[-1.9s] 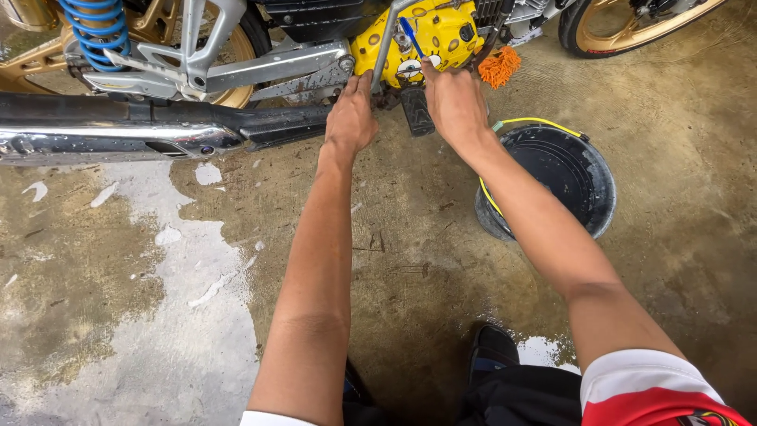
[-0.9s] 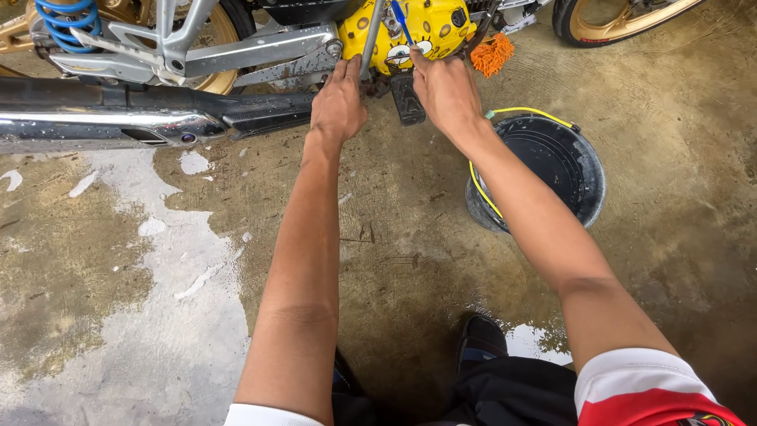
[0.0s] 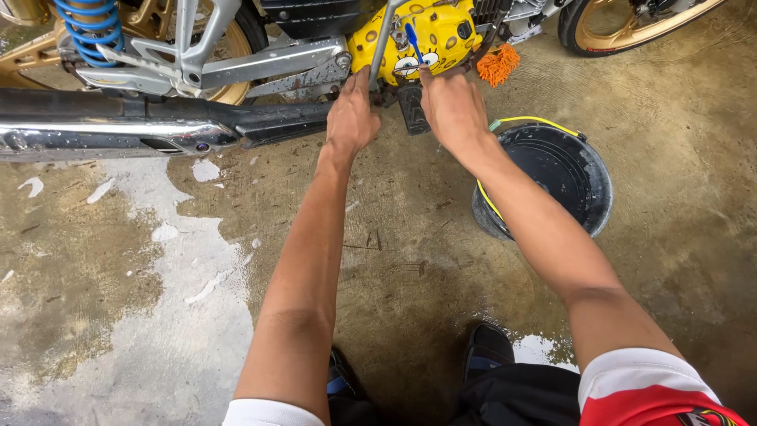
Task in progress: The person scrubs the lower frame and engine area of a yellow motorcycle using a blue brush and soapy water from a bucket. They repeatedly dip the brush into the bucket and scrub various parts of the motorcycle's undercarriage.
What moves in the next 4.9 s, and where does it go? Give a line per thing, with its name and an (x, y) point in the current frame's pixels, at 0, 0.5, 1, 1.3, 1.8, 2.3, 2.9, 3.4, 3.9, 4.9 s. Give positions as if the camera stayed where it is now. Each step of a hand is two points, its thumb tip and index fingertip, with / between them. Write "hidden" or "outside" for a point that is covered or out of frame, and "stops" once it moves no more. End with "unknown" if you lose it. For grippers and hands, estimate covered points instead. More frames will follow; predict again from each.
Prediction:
left hand: (358, 115)/(362, 67) (374, 109)/(363, 73) (363, 116)/(366, 69) (363, 117)/(367, 70) (332, 117)/(339, 59) (331, 117)/(328, 59) (345, 114)/(325, 58) (341, 109)/(326, 60) (332, 113)/(329, 58) (322, 111)/(329, 54)

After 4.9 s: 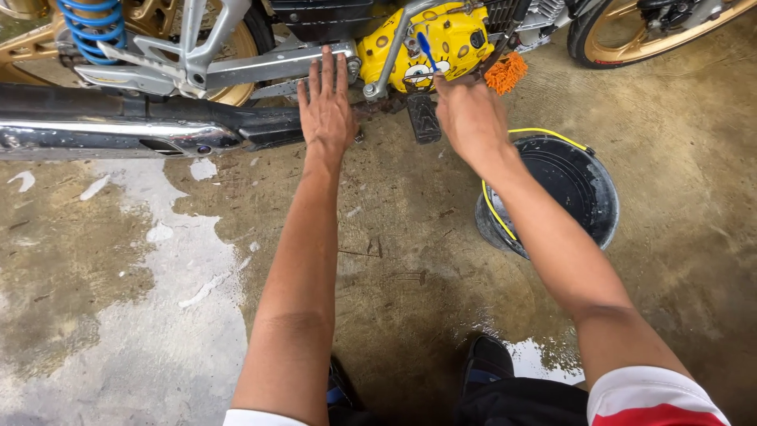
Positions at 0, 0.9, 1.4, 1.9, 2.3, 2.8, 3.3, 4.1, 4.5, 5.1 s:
blue toothbrush: (429, 56) (422, 49) (429, 59) (423, 51) (420, 50) (424, 52) (421, 48) (410, 74) (424, 70) (413, 76)
left hand: (330, 112)/(339, 55) (333, 113)/(337, 53) (333, 115)/(338, 54) (328, 116)/(337, 55) (327, 115)/(335, 55) (330, 116)/(337, 56) (330, 114)/(336, 53) (334, 117)/(336, 54) (333, 119)/(339, 58) (349, 111)/(336, 57)
right hand: (446, 98)/(443, 81) (438, 87)/(437, 68) (443, 93)/(442, 78) (436, 92)/(435, 73) (435, 89)/(431, 70) (443, 87)/(438, 68) (438, 89)/(433, 66) (431, 97)/(434, 97) (449, 92)/(440, 76) (435, 92)/(428, 81)

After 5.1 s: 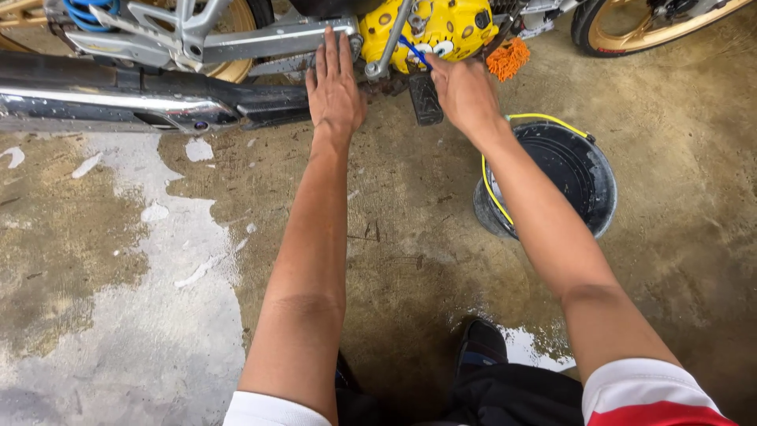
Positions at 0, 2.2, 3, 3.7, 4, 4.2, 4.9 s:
blue toothbrush: (418, 54) (527, 205) (524, 204) (591, 81) (503, 50) (457, 31) (438, 23)
left hand: (351, 91)/(339, 33) (502, 179)/(517, 154) (503, 179)/(520, 155) (531, 97)/(558, 53) (442, 49)/(446, 7) (400, 52)/outside (386, 53)/(388, 8)
right hand: (440, 72)/(433, 61) (533, 205)/(534, 207) (532, 211)/(534, 215) (596, 99)/(588, 113) (517, 64)/(511, 55) (477, 58)/(466, 40) (457, 52)/(457, 56)

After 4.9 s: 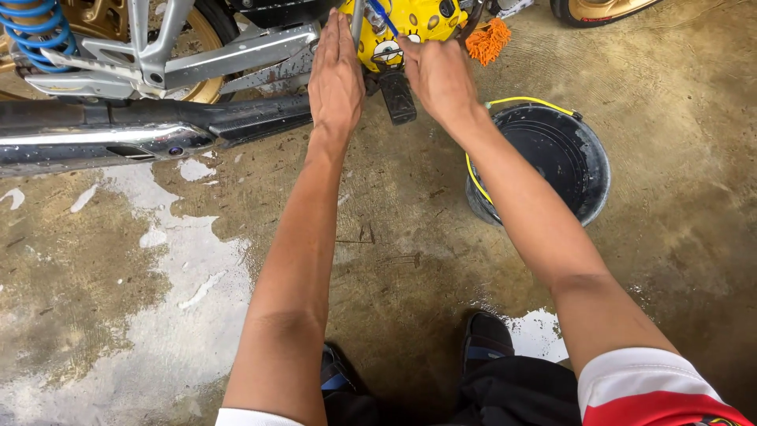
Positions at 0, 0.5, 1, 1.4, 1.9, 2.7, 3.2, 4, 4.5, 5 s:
left hand: (345, 57)/(339, 14) (344, 64)/(337, 17) (344, 67)/(336, 19) (343, 71)/(333, 25) (335, 80)/(327, 27) (301, 102)/(282, 44) (301, 100)/(281, 38) (307, 100)/(283, 38) (312, 101)/(283, 38) (314, 101)/(281, 38)

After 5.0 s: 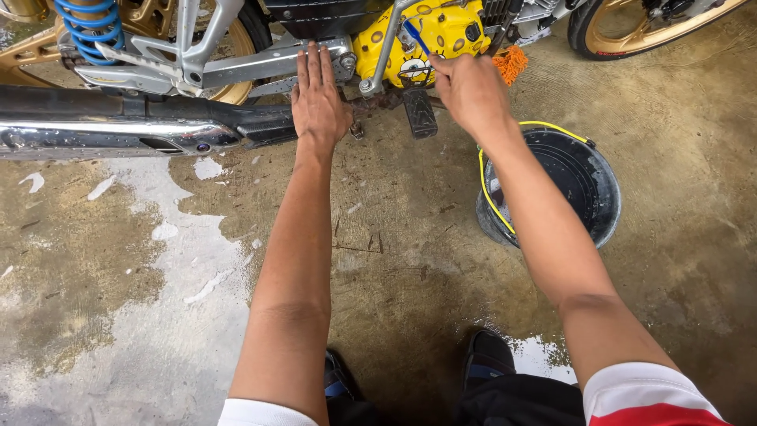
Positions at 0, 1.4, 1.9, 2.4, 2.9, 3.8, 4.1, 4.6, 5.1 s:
blue toothbrush: (421, 44) (425, 44) (422, 47) (408, 46) (403, 72) (444, 80) (514, 80) (548, 190) (547, 202)
left hand: (343, 108)/(319, 45) (335, 104)/(321, 46) (336, 104)/(320, 48) (340, 107)/(318, 49) (343, 109)/(318, 51) (384, 90)/(386, 79) (451, 99)/(460, 73) (519, 174)/(533, 161) (515, 188)/(526, 176)
right hand: (440, 73)/(436, 62) (440, 75)/(441, 77) (440, 79)/(437, 69) (426, 83)/(420, 67) (422, 99)/(420, 92) (463, 104)/(461, 92) (530, 108)/(527, 102) (565, 206)/(561, 211) (560, 203)/(555, 216)

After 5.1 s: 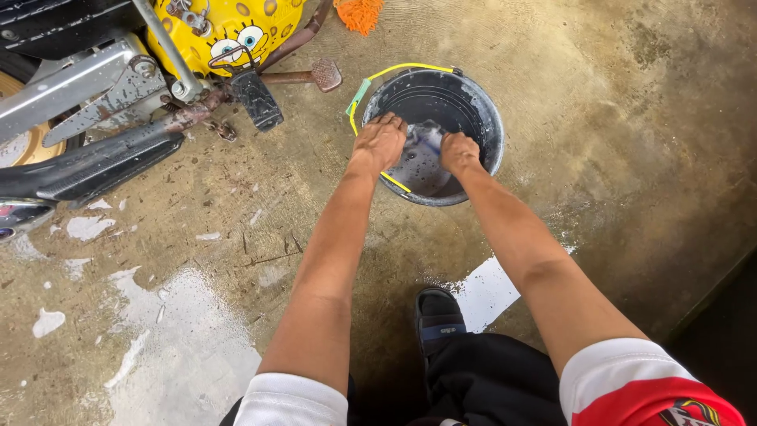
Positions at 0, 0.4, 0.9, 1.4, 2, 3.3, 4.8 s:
blue toothbrush: (435, 144) (425, 153) (367, 52) (172, 58) (137, 49) (123, 141) (110, 135)
left hand: (393, 146)/(401, 127) (395, 137)/(406, 110) (323, 83)/(323, 31) (112, 127)/(71, 68) (113, 153)/(71, 97) (67, 203)/(49, 149) (86, 161)/outside
right hand: (446, 142)/(447, 156) (432, 164)/(439, 167) (395, 76)/(397, 95) (206, 80)/(211, 79) (187, 70)/(172, 62) (169, 165)/(166, 152) (154, 184)/(144, 154)

